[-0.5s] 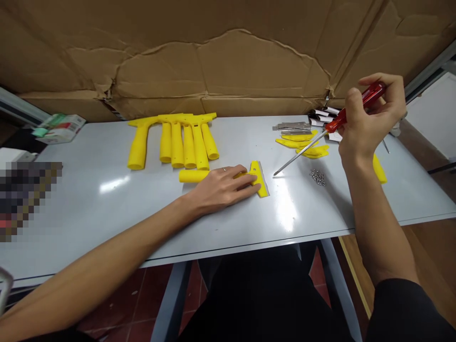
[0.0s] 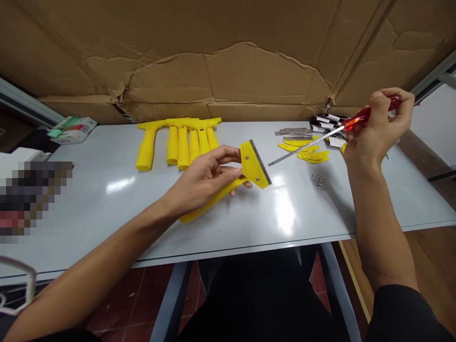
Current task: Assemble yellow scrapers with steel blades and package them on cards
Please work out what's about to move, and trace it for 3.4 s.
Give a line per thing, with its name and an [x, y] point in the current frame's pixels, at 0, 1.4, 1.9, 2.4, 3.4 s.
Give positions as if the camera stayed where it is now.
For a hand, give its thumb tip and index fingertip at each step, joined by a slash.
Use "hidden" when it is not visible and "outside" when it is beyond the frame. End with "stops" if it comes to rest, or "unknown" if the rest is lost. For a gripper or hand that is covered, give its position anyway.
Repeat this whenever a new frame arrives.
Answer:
red-handled screwdriver: [338, 129] [312, 141] [308, 148] [274, 289] [342, 181]
yellow scraper with blade: [232, 184] [230, 198] [221, 191] [218, 192] [218, 194]
left hand: [245, 172]/[250, 163] [256, 179]/[245, 181] [242, 173]/[239, 173] [238, 173]/[238, 175] [246, 183]/[237, 178]
right hand: [374, 99]/[378, 100] [342, 107]/[346, 112] [328, 109]/[331, 113] [279, 302]/[287, 311] [400, 133]/[407, 140]

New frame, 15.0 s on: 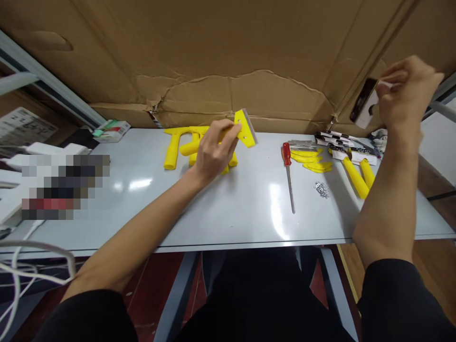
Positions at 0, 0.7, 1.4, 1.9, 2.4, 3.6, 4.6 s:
yellow scraper with blade: [219, 139] [214, 123] [217, 127] [215, 127] [207, 122] [257, 156] [271, 172]
black and white packaging card: hidden [267, 166] [262, 168] [262, 167] [257, 172] [261, 163] [262, 164]
left hand: [235, 137]/[241, 127] [211, 108]/[205, 113] [209, 114]/[213, 120] [210, 114]/[209, 120] [197, 106]/[200, 114] [259, 147]/[254, 146] [260, 169]/[257, 144]

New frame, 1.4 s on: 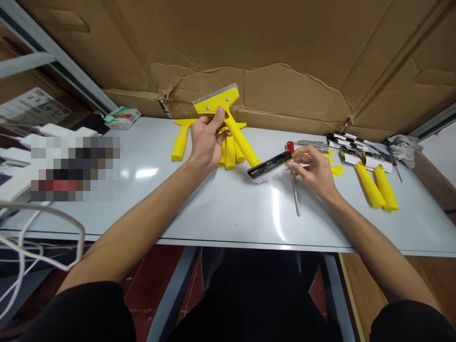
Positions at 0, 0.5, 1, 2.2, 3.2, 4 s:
yellow scraper with blade: [229, 122] [228, 121] [220, 115] [269, 154] [280, 173] [284, 166]
black and white packaging card: [271, 167] [270, 166] [265, 172] [271, 163] [271, 163] [270, 158]
left hand: [222, 107]/[225, 114] [223, 107]/[220, 114] [211, 98]/[212, 107] [272, 145]/[265, 144] [269, 168]/[267, 143] [269, 165]/[262, 155]
right hand: [287, 165]/[292, 159] [289, 162]/[289, 155] [290, 161]/[283, 169] [280, 171]/[275, 157] [278, 179]/[286, 149] [293, 176]/[273, 162]

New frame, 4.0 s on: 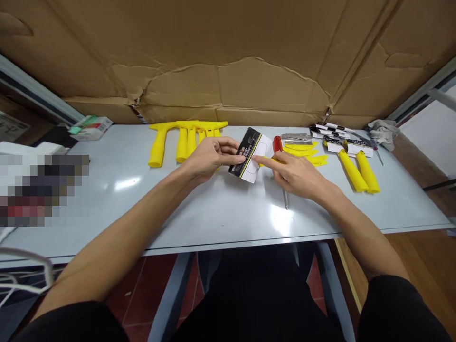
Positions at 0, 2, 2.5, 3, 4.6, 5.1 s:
yellow scraper with blade: [265, 161] [378, 167] [378, 167] hidden [383, 164] [381, 164]
black and white packaging card: [249, 155] [366, 146] [366, 146] hidden [374, 145] [369, 145]
left hand: [248, 162]/[242, 152] [244, 154]/[240, 151] [243, 155]/[241, 153] [249, 161]/[248, 159] [250, 161]/[248, 160] [211, 134]/[215, 134]

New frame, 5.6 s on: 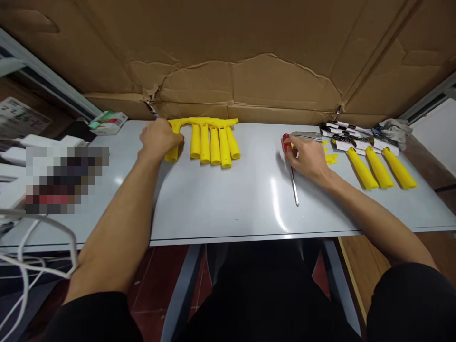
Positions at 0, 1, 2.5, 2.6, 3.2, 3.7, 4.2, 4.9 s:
yellow scraper handle: [173, 140] [263, 168] [255, 168] [254, 169] [255, 172] [253, 173] [252, 175] [246, 175]
steel blade: hidden hidden [285, 156] [284, 157] [280, 159] [278, 164] [275, 166] [270, 168]
left hand: [186, 115]/[163, 131] [259, 172]/[273, 159] [271, 170]/[266, 168] [270, 170]/[266, 168] [270, 173]/[264, 173] [268, 176]/[263, 175] [267, 176]/[257, 179] [273, 167]/[264, 171]

